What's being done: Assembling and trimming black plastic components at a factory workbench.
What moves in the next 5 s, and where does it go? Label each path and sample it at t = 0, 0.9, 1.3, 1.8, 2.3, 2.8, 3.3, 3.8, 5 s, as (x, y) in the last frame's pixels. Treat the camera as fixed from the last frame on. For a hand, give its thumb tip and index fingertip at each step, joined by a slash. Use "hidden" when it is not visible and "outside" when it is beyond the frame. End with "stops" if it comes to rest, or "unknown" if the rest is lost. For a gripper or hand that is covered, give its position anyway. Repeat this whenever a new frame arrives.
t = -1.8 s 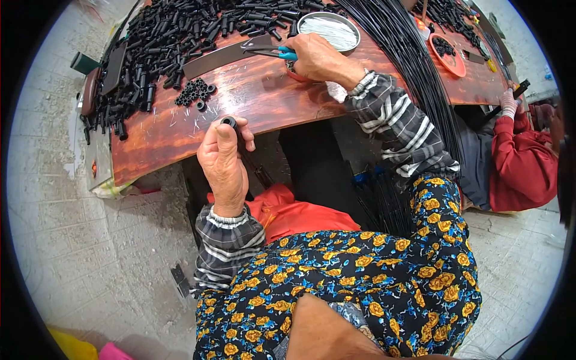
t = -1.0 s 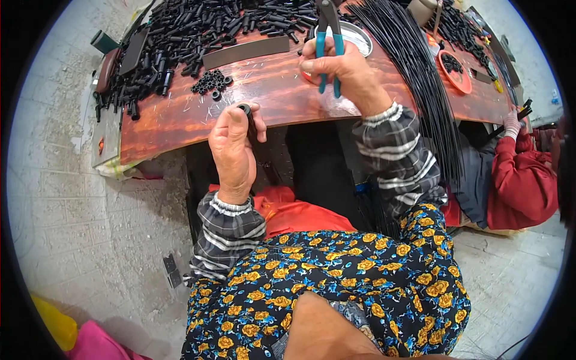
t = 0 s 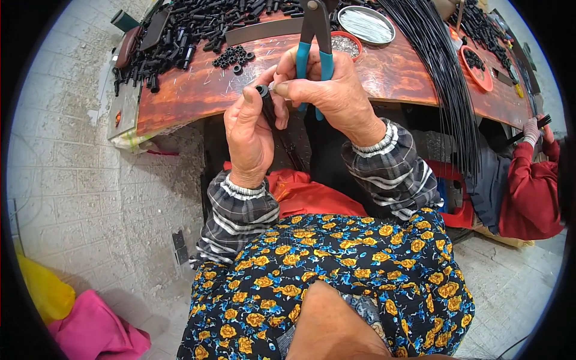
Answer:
teal-handled pliers: (315, 50) (316, 48) (326, 53) (327, 54) (330, 64) (299, 80) (285, 74) (281, 107) (279, 111)
black rib assembly with tubular cap: (267, 103) (269, 105) (269, 104) (270, 104) (275, 107) (264, 116) (253, 118) (235, 124) (235, 125)
left hand: (242, 87)/(277, 71) (246, 89)/(278, 71) (245, 89)/(280, 72) (247, 88)/(281, 72) (253, 95)/(289, 71) (234, 89)/(286, 82) (222, 89)/(272, 78) (201, 99)/(266, 96) (201, 103)/(265, 100)
right hand: (278, 90)/(279, 82) (280, 89)/(280, 78) (282, 87)/(286, 79) (282, 87)/(286, 78) (286, 100)/(290, 84) (276, 108)/(272, 89) (272, 110)/(283, 111) (311, 113)/(311, 97) (316, 100)/(310, 89)

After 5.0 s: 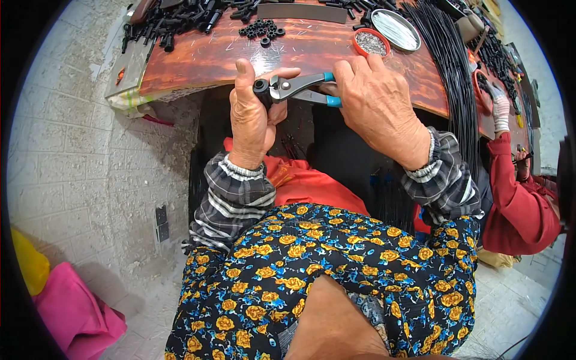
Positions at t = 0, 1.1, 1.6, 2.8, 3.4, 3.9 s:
teal-handled pliers: (311, 89) (306, 70) (334, 61) (334, 61) (334, 61) (328, 62)
black rib assembly with tubular cap: (263, 94) (253, 70) (106, 161) hidden hidden hidden
bundle of thin black ribs: hidden hidden hidden (456, 66) (483, 80) hidden
left hand: (234, 62)/(296, 76) (211, 53)/(269, 47) unknown
right hand: (347, 87)/(346, 75) (320, 82)/(337, 73) (405, 56)/(411, 58) (458, 71)/(461, 70) (479, 54)/(479, 63) unknown

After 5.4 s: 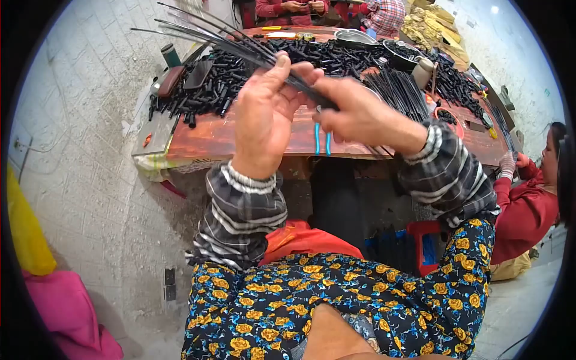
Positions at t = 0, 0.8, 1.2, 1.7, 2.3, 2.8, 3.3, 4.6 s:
bundle of thin black ribs: (292, 79) (300, 83) (295, 84) (304, 87) (296, 89) (316, 95) (292, 91) (309, 85)
left hand: (278, 65)/(291, 60) (308, 67)/(313, 48) (302, 67)/(309, 60) (307, 62)/(313, 52) (304, 64)/(313, 54) (315, 74)/(324, 55) (307, 84)/(315, 68) (311, 71)/(322, 65)
right hand: (319, 115)/(316, 107) (326, 98)/(326, 107) (351, 64)/(342, 76) (353, 86)/(355, 93) (358, 75)/(353, 88) (328, 117)/(326, 120) (390, 67)/(380, 77) (321, 109)/(324, 120)

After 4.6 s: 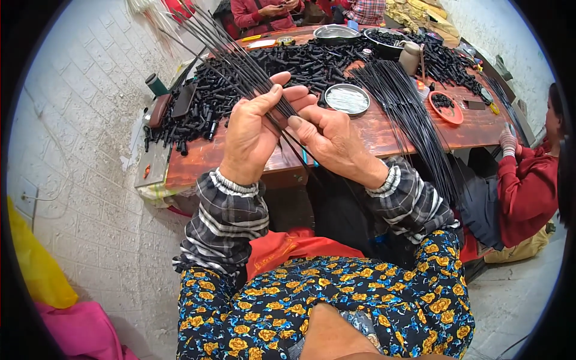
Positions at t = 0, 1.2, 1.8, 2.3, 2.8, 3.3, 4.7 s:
teal-handled pliers: (309, 153) (309, 153) (309, 153) (309, 153) (309, 153) (309, 153) (312, 129)
bundle of thin black ribs: (277, 102) (259, 117) (272, 111) (275, 116) (274, 111) (269, 141) (271, 133)
left hand: (275, 86)/(289, 77) (254, 87)/(267, 66) (272, 95)/(287, 72) (273, 87)/(288, 71) (245, 63)/(272, 45) (273, 130)/(288, 121) (262, 97)/(273, 90)
right hand: (292, 125)/(299, 135) (407, 111)/(408, 109) (289, 155)/(275, 150) (288, 147)/(273, 149) (267, 131)/(264, 137) (276, 180)/(275, 179) (306, 156)/(316, 151)

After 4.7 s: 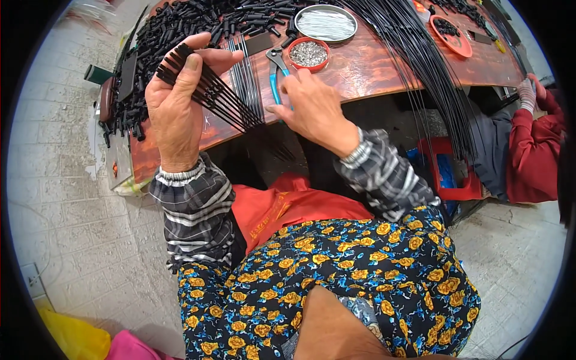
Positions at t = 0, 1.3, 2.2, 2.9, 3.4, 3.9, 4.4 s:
teal-handled pliers: (280, 77) (292, 87) stops
bundle of thin black ribs: (220, 101) (224, 97) (226, 105) (228, 106) (232, 103) (235, 101) (236, 98)
thin silver wire: hidden (284, 5) (210, 39) (211, 36) (217, 29) (218, 32) (213, 36)
left hand: (191, 56)/(209, 39) (201, 50)/(220, 37) (201, 49)/(221, 41) (204, 48)/(225, 41) (217, 43)/(235, 35) (230, 48)/(242, 34) (233, 47)/(243, 37)
right hand: (280, 107)/(292, 98) (299, 7)/(294, 6) (269, 34)/(215, 28) (273, 35)/(218, 29) (261, 3)/(221, 17) (254, 13)/(227, 23) (249, 18)/(223, 19)

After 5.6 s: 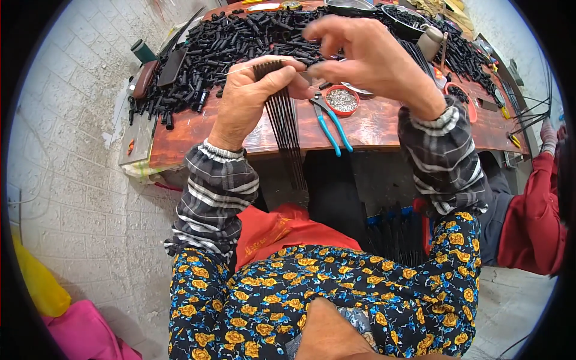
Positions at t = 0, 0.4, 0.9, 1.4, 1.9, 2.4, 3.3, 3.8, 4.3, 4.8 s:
bundle of thin black ribs: (282, 119) (281, 109) (284, 171) (280, 181) (270, 140) (284, 159) stops
thin silver wire: (252, 67) (253, 66) (266, 142) (248, 249) (238, 94) (219, 171) (222, 154) (223, 145) (221, 252) (225, 214)
left hand: (291, 67)/(302, 70) (291, 74)/(305, 65) (298, 114)/(300, 87) (295, 112)/(293, 87) (301, 116)/(294, 89) stops
right hand: (318, 73)/(311, 41) (276, 143)/(278, 127) (274, 156)/(270, 141) (315, 162)/(312, 142) (363, 79)/(362, 74) (320, 75)/(316, 73) (311, 71)/(295, 70) (312, 68)/(295, 69) (309, 70)/(288, 69) (306, 69)/(287, 70)

